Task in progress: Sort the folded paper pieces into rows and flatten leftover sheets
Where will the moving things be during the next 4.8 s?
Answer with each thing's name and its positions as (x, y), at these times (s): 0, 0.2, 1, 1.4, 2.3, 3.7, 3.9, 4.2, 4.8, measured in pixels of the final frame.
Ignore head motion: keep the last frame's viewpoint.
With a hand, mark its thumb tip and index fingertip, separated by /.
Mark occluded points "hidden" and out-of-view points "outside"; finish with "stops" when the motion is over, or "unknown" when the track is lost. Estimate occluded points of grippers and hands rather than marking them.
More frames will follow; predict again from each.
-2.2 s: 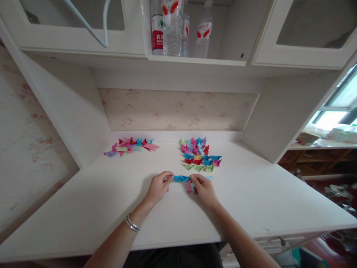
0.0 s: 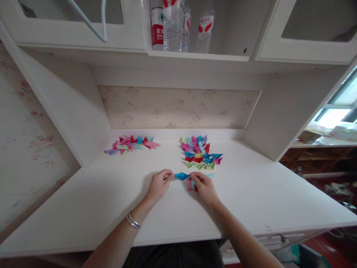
blue paper boat: (182, 176) (183, 176) (202, 168) (225, 165) (222, 168) stops
left hand: (174, 174)/(173, 176) (174, 176)/(175, 178) (194, 166)/(195, 167) (218, 164)/(218, 165) (208, 158)/(206, 164) (150, 160)/(145, 167) (151, 160)/(147, 168) stops
right hand: (192, 174)/(189, 177) (193, 174)/(190, 176) (203, 188)/(199, 191) (201, 194)/(195, 197) (200, 196)/(194, 199) (154, 158)/(155, 155) (152, 155)/(152, 152) (151, 154)/(152, 151) (151, 147)/(152, 146)

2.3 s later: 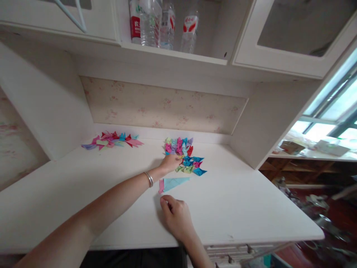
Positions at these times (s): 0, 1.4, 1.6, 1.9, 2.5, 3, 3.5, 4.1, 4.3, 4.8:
pink paper airplane: (134, 142) (134, 142) (134, 142) (134, 142) (132, 142) (132, 144) (130, 141) (158, 165) (168, 168) (176, 181)
left hand: (183, 160)/(181, 166) (121, 158)/(114, 166) (123, 158)/(117, 167) (123, 158)/(119, 167) (124, 159)/(120, 168) (124, 159)/(122, 168) (122, 157)/(119, 165) (124, 158)/(130, 163) (126, 160)/(131, 166) (130, 164)/(132, 169)
right hand: (163, 199)/(159, 202) (131, 156)/(133, 153) (130, 153)/(132, 150) (129, 152)/(132, 149) (130, 145)/(132, 144) (129, 149)/(134, 147) (130, 139)/(133, 140) (170, 168)/(170, 167) (182, 171)/(181, 171) (192, 175)/(193, 176)

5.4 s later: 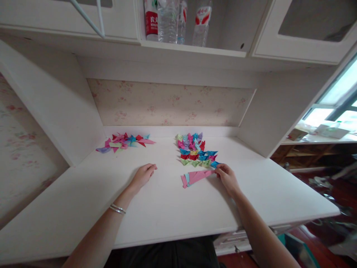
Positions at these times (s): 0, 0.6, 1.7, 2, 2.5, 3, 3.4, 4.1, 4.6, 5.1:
pink paper airplane: (146, 141) (146, 141) (146, 141) (146, 141) (146, 141) (146, 141) (146, 140) (152, 137) (155, 149) (145, 160)
left hand: (157, 165)/(157, 170) (157, 166)/(157, 170) (186, 184)/(188, 186) (187, 185)/(189, 186) (186, 184)/(190, 184) (154, 152)/(156, 153) (150, 146)/(152, 145) (147, 129)/(147, 127) (156, 156)/(156, 160) (155, 161)/(154, 163)

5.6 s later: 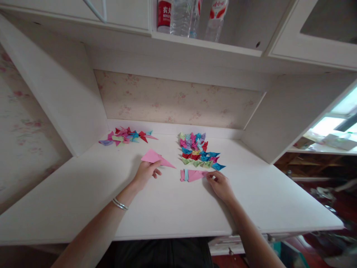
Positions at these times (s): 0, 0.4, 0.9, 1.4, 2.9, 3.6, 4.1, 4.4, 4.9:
pink paper airplane: (156, 159) (159, 163) (163, 162) (168, 166) (203, 175) stops
left hand: (162, 161)/(161, 160) (161, 159)/(161, 163) (157, 158)/(159, 160) (165, 164)/(163, 165) (194, 170)/(192, 175) (192, 169)/(190, 174) (160, 162)/(156, 170) (156, 164)/(151, 171) (153, 163)/(147, 170)
right hand: (209, 176)/(206, 176) (209, 176)/(205, 176) (209, 176)/(205, 176) (209, 176)/(206, 176) (221, 171)/(220, 167) (219, 171)/(217, 168) (211, 173)/(211, 171) (178, 160)/(179, 158) (138, 147)/(137, 146)

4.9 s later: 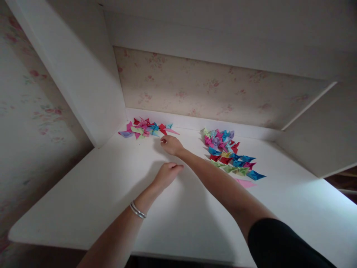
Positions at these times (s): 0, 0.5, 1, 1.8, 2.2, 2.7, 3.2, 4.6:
blue paper butterfly: (155, 128) (153, 128) (167, 138) (194, 172) stops
left hand: (182, 166)/(175, 174) (182, 167)/(184, 173) (180, 165)/(179, 170) (191, 177)/(191, 176) (189, 178)/(190, 176) (191, 177)/(190, 176) (193, 178)/(190, 180) (194, 177)/(190, 180)
right hand: (162, 144)/(160, 141) (151, 133)/(152, 131) (169, 141)/(171, 135) (202, 172)/(198, 174) (204, 172)/(199, 172) (201, 172)/(197, 175) (202, 172)/(199, 179) (201, 173)/(196, 174)

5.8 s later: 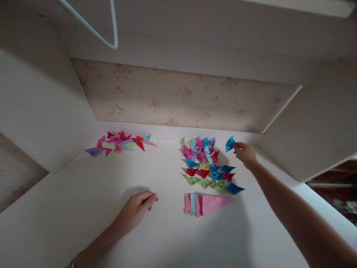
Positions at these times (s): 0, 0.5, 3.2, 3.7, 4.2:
blue paper butterfly: (230, 144) (219, 144) stops
small pink paper butterfly: (114, 138) (114, 138) (117, 136) (116, 133) (131, 139)
left hand: (156, 195)/(156, 204) (157, 192)/(155, 205) (120, 133)/(111, 136) (113, 135)/(110, 135) (128, 144)/(127, 140)
right hand: (233, 145)/(232, 145) (222, 145)/(221, 146) unknown

